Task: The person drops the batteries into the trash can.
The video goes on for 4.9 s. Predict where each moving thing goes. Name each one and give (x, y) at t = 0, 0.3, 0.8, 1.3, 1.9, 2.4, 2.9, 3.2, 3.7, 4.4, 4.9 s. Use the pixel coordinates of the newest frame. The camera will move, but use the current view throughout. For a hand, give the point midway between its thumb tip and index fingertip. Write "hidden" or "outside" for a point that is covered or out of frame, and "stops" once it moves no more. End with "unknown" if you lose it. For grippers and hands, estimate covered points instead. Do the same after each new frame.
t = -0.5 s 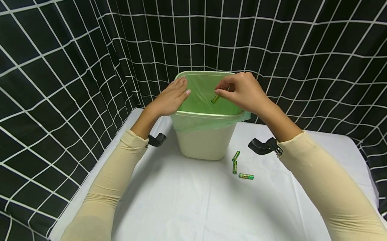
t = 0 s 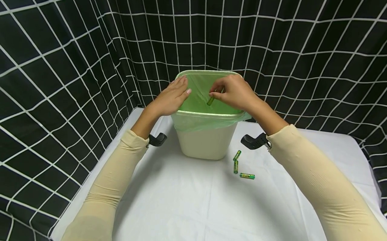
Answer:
right hand: (217, 97) (217, 98) (218, 97) (229, 98) (244, 114) (248, 138) (246, 153) (245, 161) (251, 168) (252, 173) (252, 173)

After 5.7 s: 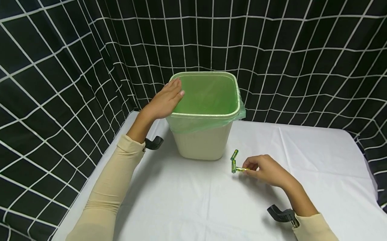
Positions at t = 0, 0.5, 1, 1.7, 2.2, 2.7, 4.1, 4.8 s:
green AA battery: (242, 169) (242, 159) (248, 143) (240, 111) (224, 94) (210, 88) (197, 92) hidden
right hand: (248, 167) (248, 157) (254, 143) (247, 116) (234, 100) (221, 92) (208, 95) (210, 95)

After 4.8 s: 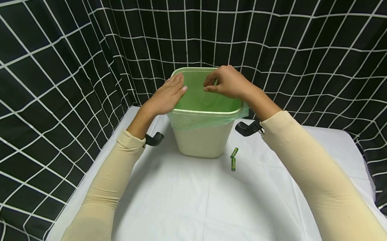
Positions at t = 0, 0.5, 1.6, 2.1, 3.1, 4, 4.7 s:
right hand: (212, 92) (229, 88) (247, 124) (246, 135) (240, 151) (238, 157) (239, 159)

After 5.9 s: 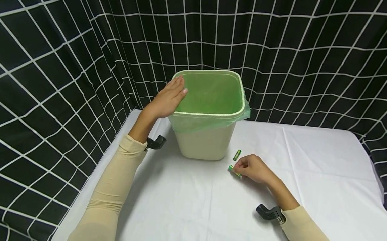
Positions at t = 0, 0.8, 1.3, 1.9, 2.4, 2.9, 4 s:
green AA battery: (235, 171) (235, 161) (237, 157) (241, 154) (242, 138) (234, 108) (208, 95)
right hand: (240, 166) (240, 159) (241, 154) (245, 152) (246, 139) (238, 111) (216, 97)

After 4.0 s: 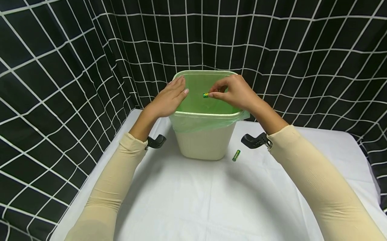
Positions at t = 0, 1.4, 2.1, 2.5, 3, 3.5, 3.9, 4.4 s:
right hand: (216, 98) (241, 95) (247, 129) (241, 144) (240, 150) (239, 153) (241, 157) (241, 151)

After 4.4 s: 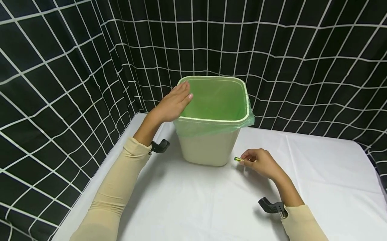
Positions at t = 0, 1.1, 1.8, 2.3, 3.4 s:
green AA battery: (240, 160) (261, 128) (242, 102) (227, 93) (217, 109)
right hand: (244, 157) (263, 129) (247, 105) (233, 96) (222, 100)

